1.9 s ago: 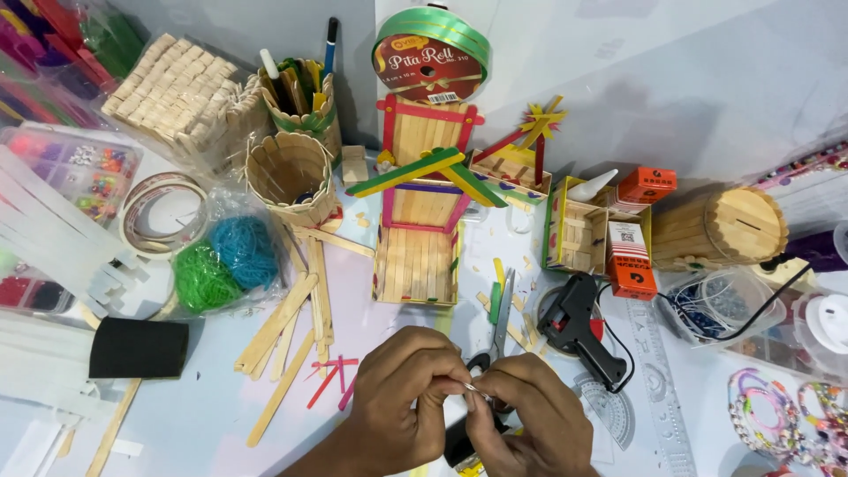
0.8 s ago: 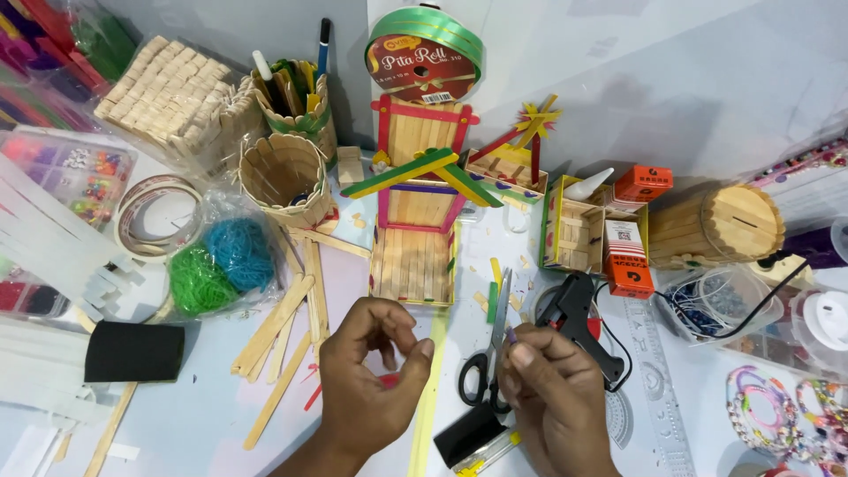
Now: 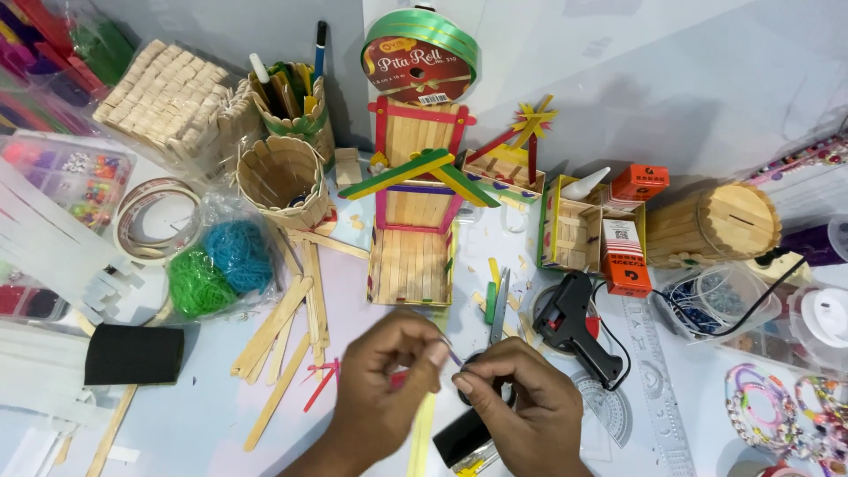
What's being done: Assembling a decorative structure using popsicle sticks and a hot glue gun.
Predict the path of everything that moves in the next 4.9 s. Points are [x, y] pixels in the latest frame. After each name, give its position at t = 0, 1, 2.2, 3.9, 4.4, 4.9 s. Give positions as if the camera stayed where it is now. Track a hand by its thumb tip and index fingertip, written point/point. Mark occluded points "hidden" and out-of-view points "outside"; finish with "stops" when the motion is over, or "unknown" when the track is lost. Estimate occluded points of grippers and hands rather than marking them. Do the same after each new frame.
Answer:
black hot glue gun: [574, 322] [574, 322] [628, 312] [626, 281] [616, 290] [601, 301]
small purple stick piece: [453, 355] [370, 308] hidden [433, 341] stops
plain wooden popsicle stick: [113, 431] [113, 431] [113, 431] [91, 418] [116, 406] [115, 410]
left hand: [443, 349]/[441, 356] [353, 301]/[362, 313] [423, 351]/[418, 357] [126, 424]/[124, 417] [147, 418]/[140, 413] [140, 418]/[138, 421]
right hand: [458, 378]/[467, 375] [476, 425]/[500, 432] [601, 337]/[617, 308] [654, 283]/[627, 280] [650, 291]/[626, 287] [637, 308]/[607, 299]

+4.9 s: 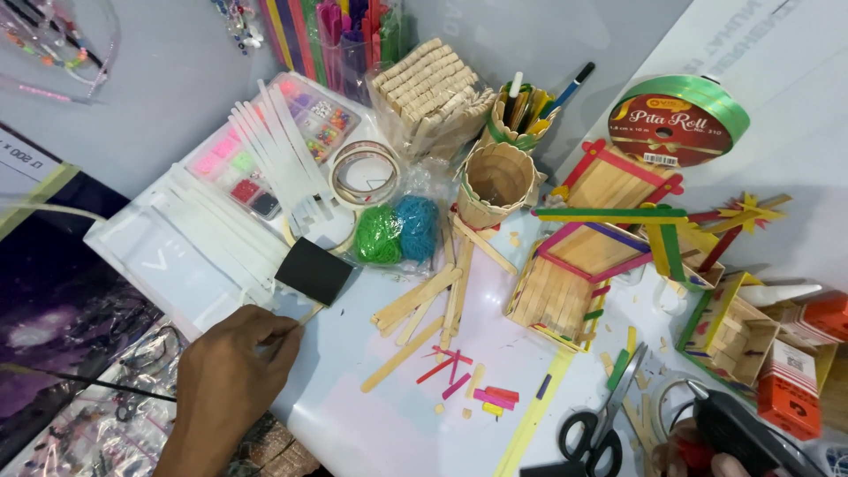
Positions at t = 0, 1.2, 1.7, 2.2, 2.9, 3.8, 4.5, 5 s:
black hot glue gun: [735, 431] [754, 470] [684, 475] outside [683, 472] outside [781, 427] [774, 434]
plain wooden popsicle stick: [305, 318] [464, 350] [650, 397] [644, 401] [632, 403] [504, 374] [538, 397] [564, 413]
left hand: [292, 331]/[289, 332] [437, 362]/[444, 337] [609, 412]/[632, 386] [608, 413]/[620, 394] [595, 420]/[604, 399] [474, 387]/[480, 365] [509, 407]/[493, 339] [533, 420]/[520, 352]
right hand: [783, 460]/[742, 432] [708, 472]/[712, 424] [661, 470]/[670, 422] outside/[695, 431] [683, 457]/[694, 417] outside [775, 474]/[816, 433] outside/[810, 444]

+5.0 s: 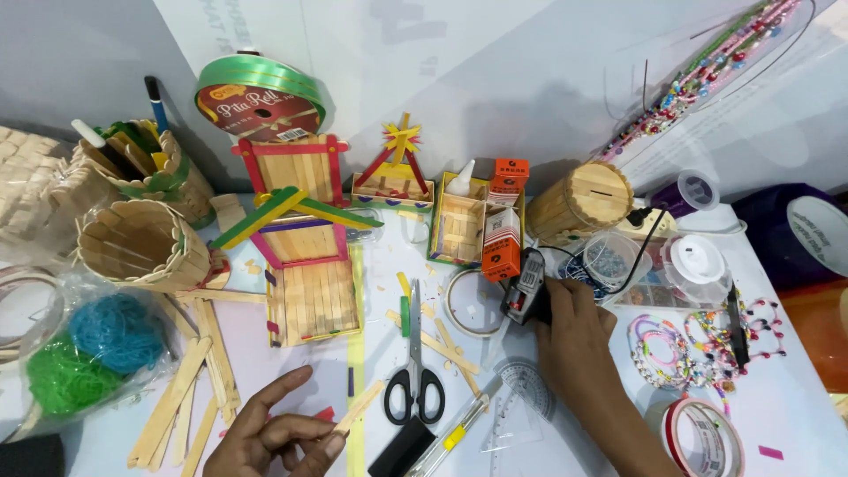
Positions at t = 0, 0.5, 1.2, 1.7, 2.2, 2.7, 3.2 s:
black hot glue gun: [527, 288] [520, 343] stops
plain wooden popsicle stick: [355, 411] [361, 406] [441, 394] [401, 330] [392, 325] [396, 321] [387, 320]
left hand: [342, 433]/[307, 376] [352, 428]/[317, 367] [450, 430]/[404, 426] [353, 384]/[352, 370] [359, 378]/[352, 350] [358, 382]/[349, 351] [359, 386]/[350, 352]
right hand: [545, 323]/[546, 279] [573, 351]/[522, 319] [438, 406]/[429, 404] [415, 344]/[409, 331] [404, 338]/[397, 326] [410, 334]/[401, 326] [403, 330]/[392, 320]

